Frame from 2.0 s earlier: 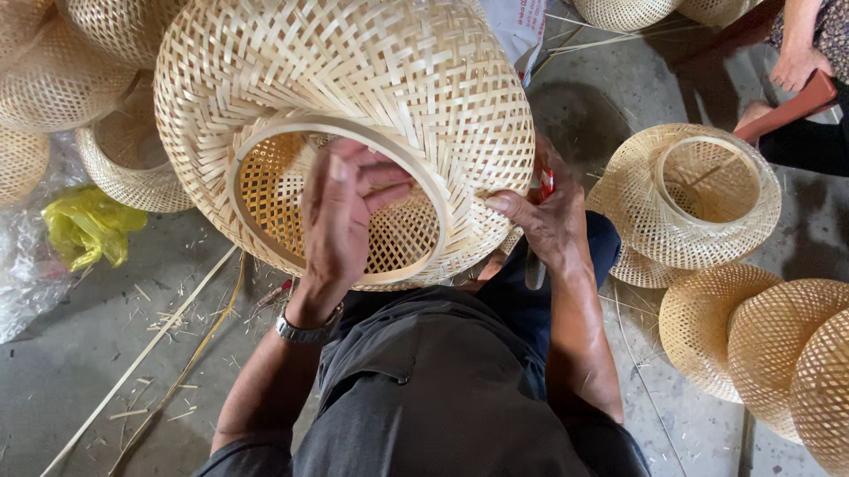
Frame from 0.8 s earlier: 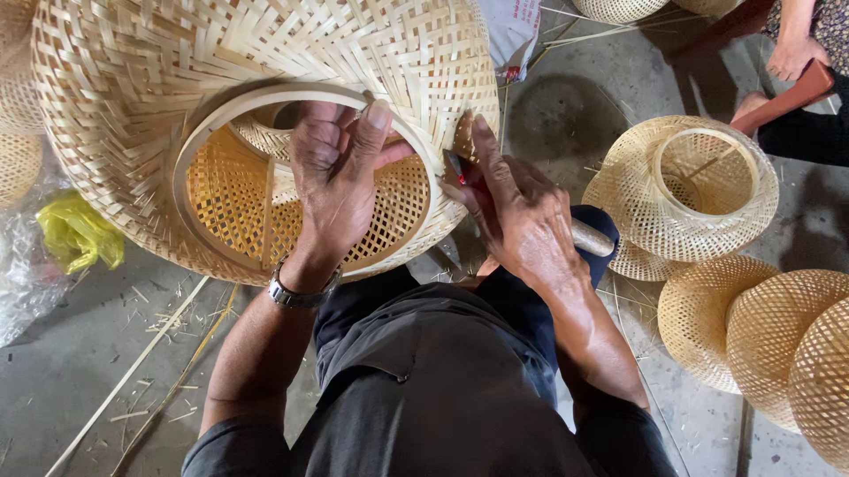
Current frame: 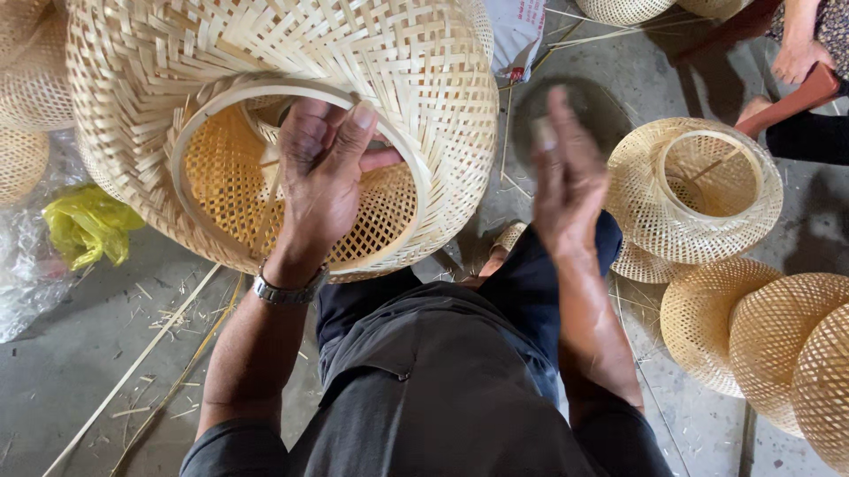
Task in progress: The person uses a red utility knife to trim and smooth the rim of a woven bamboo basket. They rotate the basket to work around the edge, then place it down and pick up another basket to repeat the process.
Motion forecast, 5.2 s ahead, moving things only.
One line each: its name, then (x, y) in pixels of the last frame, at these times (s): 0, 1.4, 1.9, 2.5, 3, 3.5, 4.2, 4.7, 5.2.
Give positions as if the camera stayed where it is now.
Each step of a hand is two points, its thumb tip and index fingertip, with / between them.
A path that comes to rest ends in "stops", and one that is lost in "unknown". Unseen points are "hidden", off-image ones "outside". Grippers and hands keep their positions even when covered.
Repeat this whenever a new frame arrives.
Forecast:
round woven bamboo basket: (285, 113) (343, 126) (319, 102) (287, 92) (293, 87) (293, 86) (315, 97) (300, 95) (332, 89)
red utility knife with metal handle: hidden (532, 188) (529, 250) (535, 204) (549, 179) (552, 178) (572, 163) (583, 154) (531, 202)
left hand: (362, 114)/(365, 84) (387, 116)/(376, 84) (413, 110)/(396, 56) (427, 123)/(400, 64) (427, 130)/(401, 61) (431, 138)/(406, 61) (421, 134)/(401, 70) (411, 130)/(393, 61) (403, 136)/(386, 66)
right hand: (544, 128)/(557, 91) (481, 185)/(521, 108) (555, 209)/(512, 209) (496, 201)/(547, 131) (503, 182)/(569, 96) (507, 180)/(566, 91) (515, 148)/(516, 114) (566, 140)/(596, 85) (498, 206)/(538, 124)

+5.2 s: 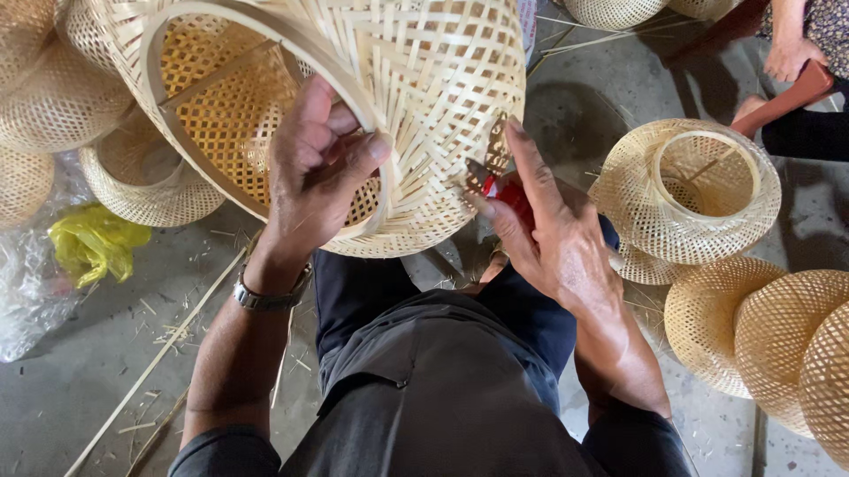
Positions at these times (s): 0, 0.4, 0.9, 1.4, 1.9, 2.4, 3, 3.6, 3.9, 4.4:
round woven bamboo basket: (316, 93) (262, 98) (257, 103) (256, 104) (285, 112) (275, 96) (244, 79) (244, 83) (255, 92) (299, 103)
red utility knife with metal handle: (515, 199) (497, 200) (493, 195) (507, 201) (501, 198) (496, 195) (501, 216) (479, 169) (503, 166) (510, 159)
left hand: (387, 136)/(369, 70) (410, 126)/(380, 56) (412, 128)/(383, 64) (412, 125)/(388, 61) (397, 128)/(380, 66) (392, 119)/(367, 58) (383, 108)/(341, 55) (398, 119)/(356, 52) (393, 114)/(354, 46) (391, 111)/(372, 64)
right hand: (484, 204)/(519, 122) (467, 209)/(499, 121) (456, 201)/(488, 114) (453, 199)/(436, 148) (548, 111)/(560, 69) (482, 190)/(500, 126) (463, 218)/(486, 151) (448, 171)/(460, 96) (453, 173)/(432, 119) (465, 171)/(436, 128)

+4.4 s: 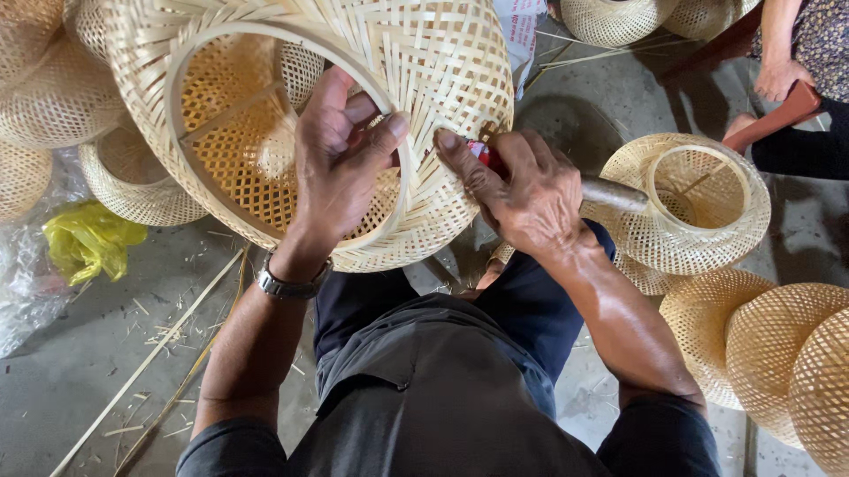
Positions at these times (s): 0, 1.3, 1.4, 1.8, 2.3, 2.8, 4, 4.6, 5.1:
round woven bamboo basket: (312, 106) (263, 89) (259, 88) (261, 99) (291, 97) (310, 119) (325, 136) (325, 138) (328, 143)
red utility knife with metal handle: (517, 166) (472, 203) (469, 198) (501, 187) (532, 176) (495, 195) (493, 227) stops
left hand: (402, 115)/(384, 69) (396, 73)/(346, 16) (397, 76)/(347, 24) (368, 75)/(325, 30) (376, 95)/(354, 67) (383, 157)/(316, 105) (378, 203)/(303, 151) (384, 209)/(358, 162) (390, 210)/(374, 174)
right hand: (472, 176)/(445, 133) (452, 194)/(478, 127) (449, 184)/(473, 118) (522, 160)/(521, 133) (494, 161)/(514, 131) (449, 200)/(486, 117) (442, 235)/(489, 157) (446, 233)/(487, 154) (456, 234)/(491, 159)

